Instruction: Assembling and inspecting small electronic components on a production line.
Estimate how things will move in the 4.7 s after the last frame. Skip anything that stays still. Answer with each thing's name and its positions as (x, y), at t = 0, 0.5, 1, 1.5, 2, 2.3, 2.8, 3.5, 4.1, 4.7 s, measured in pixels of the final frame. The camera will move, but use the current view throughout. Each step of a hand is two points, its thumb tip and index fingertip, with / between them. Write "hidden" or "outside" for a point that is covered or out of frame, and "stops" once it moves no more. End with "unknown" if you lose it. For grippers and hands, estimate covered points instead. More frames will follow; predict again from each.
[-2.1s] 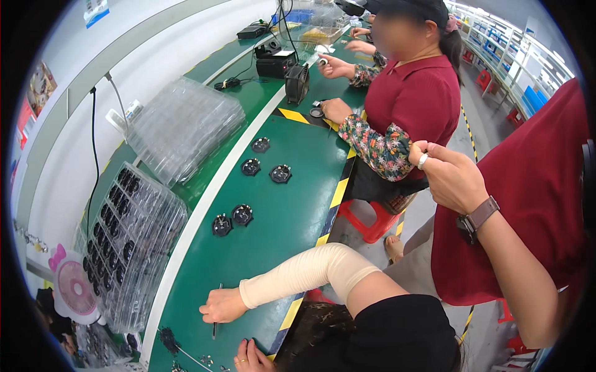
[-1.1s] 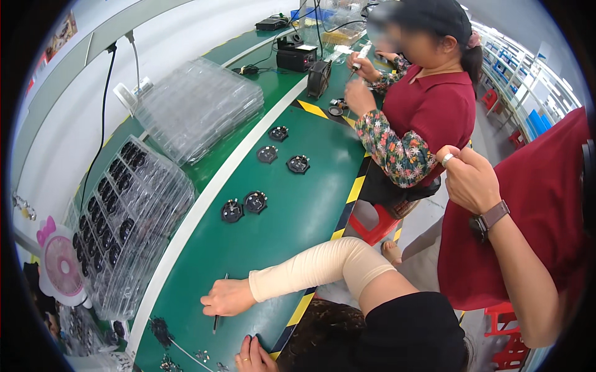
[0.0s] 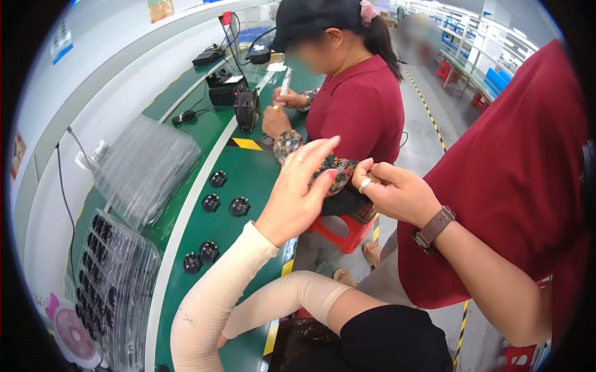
black metal tweezers: (204, 338) (205, 334) (207, 326) (202, 335) (200, 340) (203, 341) (211, 341) (204, 359) (204, 369) (215, 370)
left hand: (332, 174)/(334, 136) (360, 265)/(370, 248) (293, 305)/(302, 295) (292, 303)/(301, 293) (293, 303)/(301, 292) (296, 307)/(302, 295) outside outside outside outside
right hand: (374, 167)/(378, 158) (360, 263)/(363, 256) (368, 207)/(379, 204) (308, 258)/(314, 251) (226, 305)/(229, 299) (203, 324)/(204, 319) (208, 342)/(201, 346) (201, 368)/(202, 368) outside (226, 367)/outside

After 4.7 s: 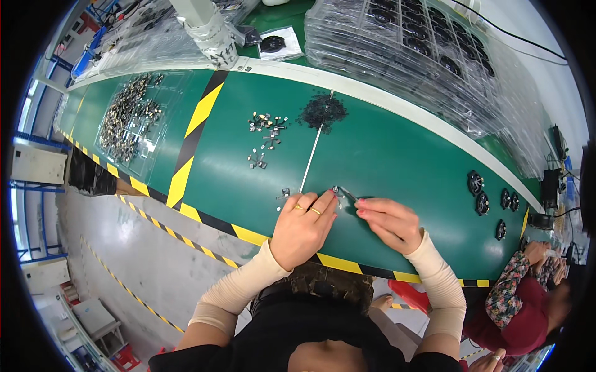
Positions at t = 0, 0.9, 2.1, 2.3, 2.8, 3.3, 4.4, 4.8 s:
black metal tweezers: (363, 205) (362, 217) (369, 217) (368, 217) (368, 216) (370, 218) (431, 187) (427, 175)
small branched flex cable: (336, 194) (338, 196) (337, 195) (337, 195) (337, 195) (337, 196) (407, 151) (417, 137)
left hand: (328, 217)/(334, 199) (324, 219)/(335, 202) (322, 219)/(332, 202) (320, 219)/(334, 202) (320, 219)/(334, 201) (319, 219)/(334, 201) (393, 70)/(406, 64) (389, 44)/(384, 25)
right hand: (369, 219)/(360, 209) (359, 226)/(352, 217) (362, 219)/(359, 209) (361, 219)/(358, 209) (364, 219)/(358, 207) (366, 218)/(360, 210) (418, 182)/(417, 171) (424, 172)/(421, 158)

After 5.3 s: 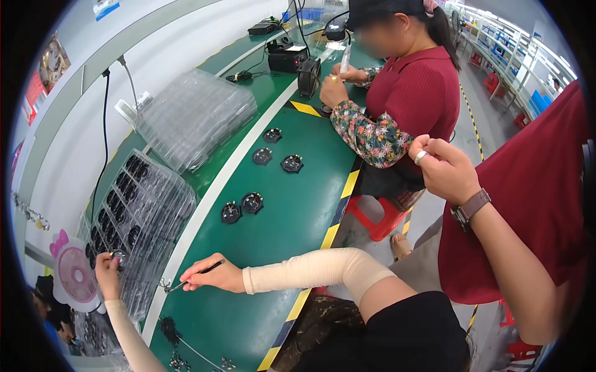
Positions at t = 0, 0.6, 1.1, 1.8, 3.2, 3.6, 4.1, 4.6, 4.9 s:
black metal tweezers: (197, 276) (219, 271) (264, 284) (262, 292) (254, 293) (269, 297) (256, 288) (256, 283) (253, 291)
black round housing: (117, 259) (249, 326) (257, 323) (254, 323) (248, 322) (246, 315) (252, 326) stops
small branched flex cable: (165, 286) (186, 281) (243, 308) (247, 322) (234, 310) (241, 304) (227, 298) (244, 308) (248, 319)
left hand: (115, 260)/(111, 256) (244, 327)/(232, 322) (270, 336)/(260, 326) (268, 335)/(259, 331) (266, 323)/(251, 317) (259, 312)/(247, 306) (268, 335)/(253, 328) (267, 334)/(256, 329) (268, 336)/(259, 331)
right hand: (191, 279)/(182, 280) (212, 274)/(205, 275) (259, 283)/(257, 278) (257, 297)/(259, 290) (251, 307)/(243, 296) (282, 308)/(266, 305) (255, 292)/(247, 294) (252, 283)/(251, 274) (250, 291)/(249, 281)

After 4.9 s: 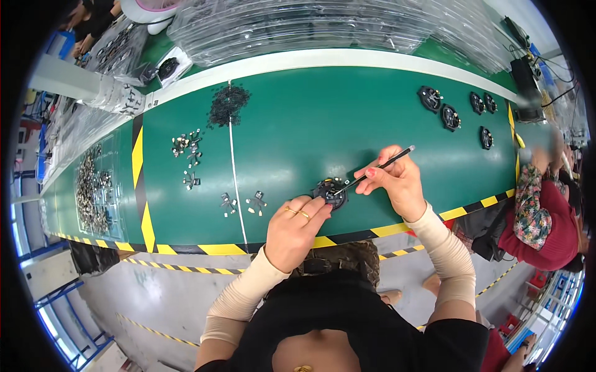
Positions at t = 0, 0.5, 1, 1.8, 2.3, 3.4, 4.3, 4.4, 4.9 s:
black metal tweezers: (372, 171) (369, 167) (369, 166) (346, 189) (333, 185) (497, 116) (490, 138) (481, 131) (477, 132)
black round housing: (331, 193) (330, 192) (331, 192) (323, 190) (319, 192) (501, 116) (502, 123) stops
black round housing: (486, 137) (486, 137) (486, 137) (486, 137) (486, 137) (486, 137) (490, 124) stops
black round housing: (450, 117) (450, 117) (450, 117) (450, 117) (450, 117) (450, 117) (450, 117) (450, 117) (474, 116)
right hand: (371, 168)/(380, 159) (364, 165)/(374, 157) (363, 164)/(371, 156) (329, 191)/(326, 172) (324, 193)/(322, 178) (492, 110)/(497, 110) (485, 133)/(487, 130) (477, 127)/(479, 118) (471, 124)/(474, 120)

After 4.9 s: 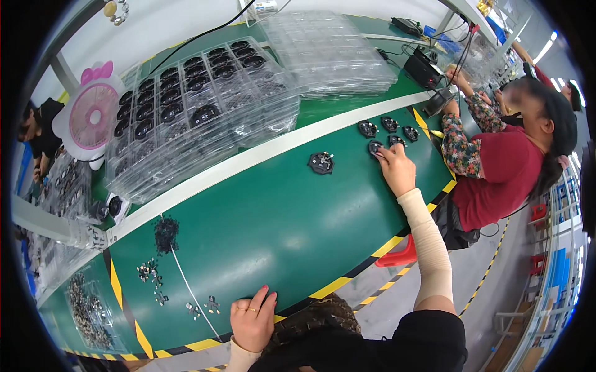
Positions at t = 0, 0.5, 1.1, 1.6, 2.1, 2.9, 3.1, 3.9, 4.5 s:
black metal tweezers: (386, 160) (356, 167) (259, 280) (248, 281) (202, 242) (221, 252) (241, 274) (250, 279) (212, 236)
black round housing: (321, 163) (347, 151) stops
small branched flex cable: (212, 304) (212, 304) (212, 304) (212, 304) (212, 304) (212, 289) (219, 285) stops
small branched flex cable: (194, 310) (194, 310) (194, 310) (197, 302) (200, 294) (206, 293) (206, 293) (206, 293) (211, 294)
left hand: (269, 306)/(273, 297) (273, 305)/(275, 296) (234, 313)/(227, 304) (207, 308)/(195, 300) (206, 298)/(198, 290) (240, 302)/(226, 290) (241, 302)/(229, 289) (239, 302)/(229, 289) (228, 308)/(214, 294)
right hand: (377, 157)/(379, 151) (347, 166)/(346, 155) (261, 301)/(247, 286) (253, 291)/(239, 286) (200, 246)/(190, 244) (222, 251)/(210, 256) (251, 273)/(236, 277) (254, 279)/(237, 282) (210, 238)/(198, 236)

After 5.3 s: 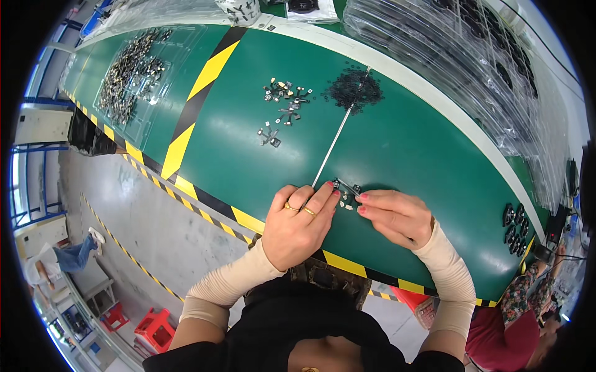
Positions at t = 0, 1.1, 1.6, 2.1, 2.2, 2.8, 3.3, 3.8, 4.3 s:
black metal tweezers: (368, 201) (374, 213) (375, 211) (376, 210) (377, 210) (393, 196) (400, 187) (401, 165) (396, 143)
small branched flex cable: hidden (290, 114) (290, 114) (290, 114) (290, 114) (290, 114) (290, 114) (303, 110) (304, 114)
right hand: (374, 214)/(362, 207) (372, 214)/(360, 210) (374, 212)/(361, 207) (377, 208)/(365, 205) (377, 209)/(365, 206) (383, 199)/(375, 190) (392, 182)/(385, 174) (393, 158)/(385, 150) (387, 139)/(382, 127)

